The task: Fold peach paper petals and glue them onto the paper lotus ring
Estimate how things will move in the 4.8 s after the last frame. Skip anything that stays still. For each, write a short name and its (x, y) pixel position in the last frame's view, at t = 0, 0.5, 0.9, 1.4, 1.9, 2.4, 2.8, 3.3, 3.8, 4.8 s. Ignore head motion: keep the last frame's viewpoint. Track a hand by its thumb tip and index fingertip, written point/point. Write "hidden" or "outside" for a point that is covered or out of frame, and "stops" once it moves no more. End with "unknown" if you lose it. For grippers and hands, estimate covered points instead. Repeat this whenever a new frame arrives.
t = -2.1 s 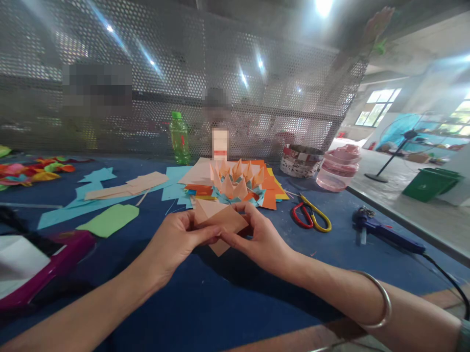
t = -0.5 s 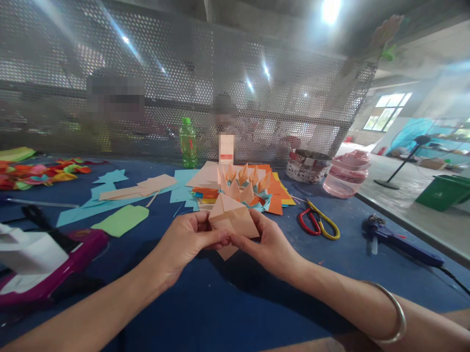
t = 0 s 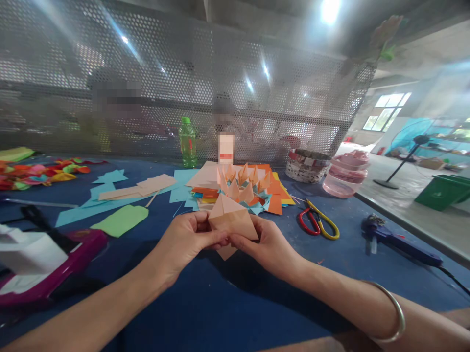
folded peach paper petal: (231, 218) (235, 215) (233, 215) (234, 215) (233, 215) (232, 216) (232, 216) (231, 214) (224, 207) (231, 211)
left hand: (234, 233)/(229, 225) (236, 233)/(232, 228) (235, 229)/(231, 232) (231, 224)/(232, 233) (238, 231)/(234, 233) (236, 231)/(229, 235) (226, 223)/(227, 235) (226, 219)/(226, 231) (228, 220)/(226, 224) (232, 225)/(229, 231)
right hand: (228, 238)/(228, 232) (230, 232)/(236, 234) (231, 231)/(234, 230) (230, 233)/(232, 231) (228, 237)/(234, 234) (229, 237)/(238, 246) (229, 236)/(237, 245) (230, 236)/(235, 243) (237, 235)/(238, 206) (233, 227)/(237, 231)

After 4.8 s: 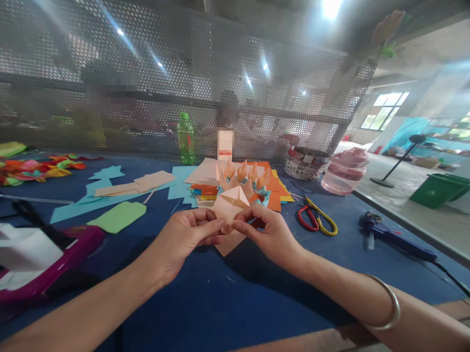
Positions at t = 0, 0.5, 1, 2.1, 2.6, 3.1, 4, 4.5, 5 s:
left hand: (232, 221)/(228, 227) (238, 227)/(235, 230) (239, 227)/(238, 237) (241, 232)/(236, 237) (240, 228)/(236, 233) (240, 229)/(238, 231) (241, 225)/(236, 232) (238, 227)/(233, 232) (235, 225)/(233, 229)
right hand: (232, 223)/(236, 228) (235, 220)/(244, 226) (238, 222)/(245, 227) (239, 223)/(251, 207) (233, 223)/(245, 195) (233, 221)/(233, 225) (234, 219)/(235, 226) (235, 221)/(235, 227) (237, 219)/(239, 229)

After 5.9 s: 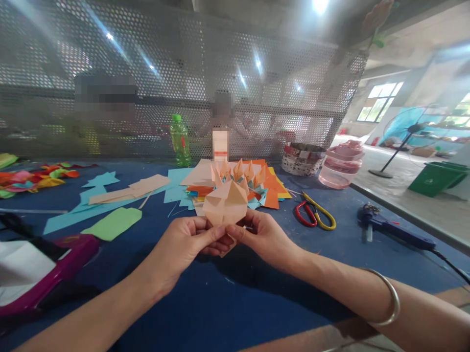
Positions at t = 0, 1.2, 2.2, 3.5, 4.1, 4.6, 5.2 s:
left hand: (232, 228)/(230, 235) (224, 224)/(219, 229) (225, 226)/(219, 231) (223, 228)/(218, 232) (227, 230)/(223, 232) (218, 224)/(223, 225) (218, 209)/(215, 211)
right hand: (227, 226)/(228, 229) (226, 237)/(229, 226) (225, 238)/(231, 226) (222, 239)/(229, 222) (222, 245)/(231, 219) (223, 242)/(231, 218) (227, 232)/(235, 210)

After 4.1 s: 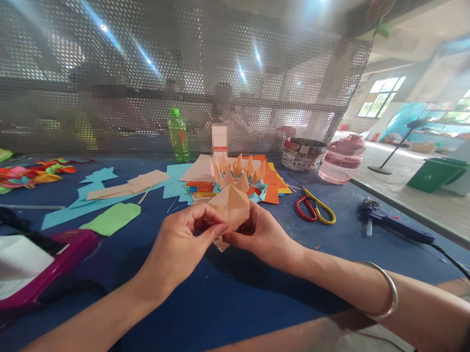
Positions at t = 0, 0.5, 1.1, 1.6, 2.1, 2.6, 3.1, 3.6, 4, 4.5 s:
folded peach paper petal: (230, 207) (230, 206) (231, 201) (230, 203) (228, 206) (228, 203) (222, 200) (226, 203) stops
left hand: (227, 224)/(222, 227) (217, 219)/(223, 220) (217, 203)/(214, 206) (224, 214)/(225, 223) (231, 225)/(228, 227) (230, 223)/(229, 223) (227, 217)/(227, 217) (232, 223)/(235, 227) (235, 226)/(237, 235) (236, 228)/(239, 235)
right hand: (222, 240)/(230, 214) (223, 236)/(230, 213) (226, 227)/(235, 205) (225, 230)/(232, 206) (221, 234)/(231, 211) (222, 229)/(231, 208) (234, 215)/(230, 213) (232, 217)/(234, 220) (233, 218)/(236, 223) (233, 220)/(237, 224)

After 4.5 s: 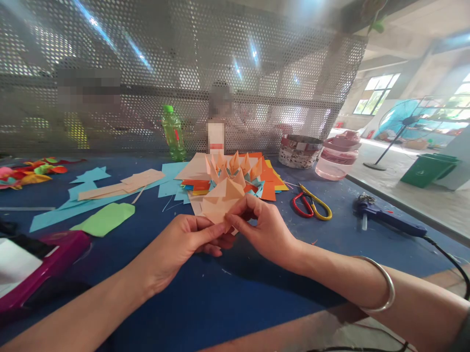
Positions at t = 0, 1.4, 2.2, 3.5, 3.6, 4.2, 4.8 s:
left hand: (232, 226)/(235, 233) (230, 230)/(230, 234) (230, 231)/(229, 239) (233, 231)/(232, 240) (233, 230)/(232, 239) (219, 208)/(223, 210) (221, 213)/(216, 222)
right hand: (229, 218)/(233, 222) (225, 225)/(232, 209) (238, 214)/(236, 209) (222, 222)/(228, 233) (223, 221)/(228, 232) (222, 223)/(226, 223) (220, 224)/(221, 223)

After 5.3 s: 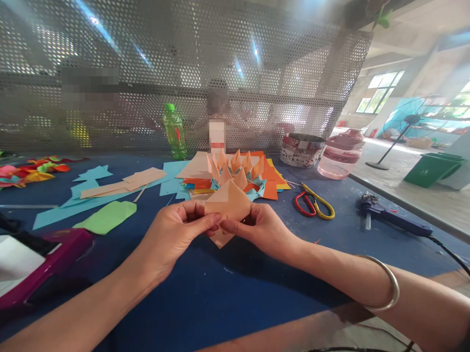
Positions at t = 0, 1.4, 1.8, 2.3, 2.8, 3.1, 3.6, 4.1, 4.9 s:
folded peach paper petal: (228, 203) (218, 207) (219, 207) (219, 203) (221, 200) (222, 203) (219, 207) (221, 212) (220, 213)
left hand: (226, 217)/(217, 221) (217, 207)/(216, 213) (218, 208)/(216, 214) (215, 207)/(220, 212) (217, 210)/(221, 215) (220, 213)/(225, 219) (225, 217)/(235, 214) (230, 229)/(234, 220) (228, 223)/(234, 212)
right hand: (220, 224)/(220, 227) (233, 204)/(243, 215) (235, 206)/(237, 202) (226, 227)/(219, 212) (231, 218)/(226, 222) (234, 220)/(224, 225) (225, 221)/(226, 222) (227, 221)/(227, 222) (228, 221)/(229, 224)

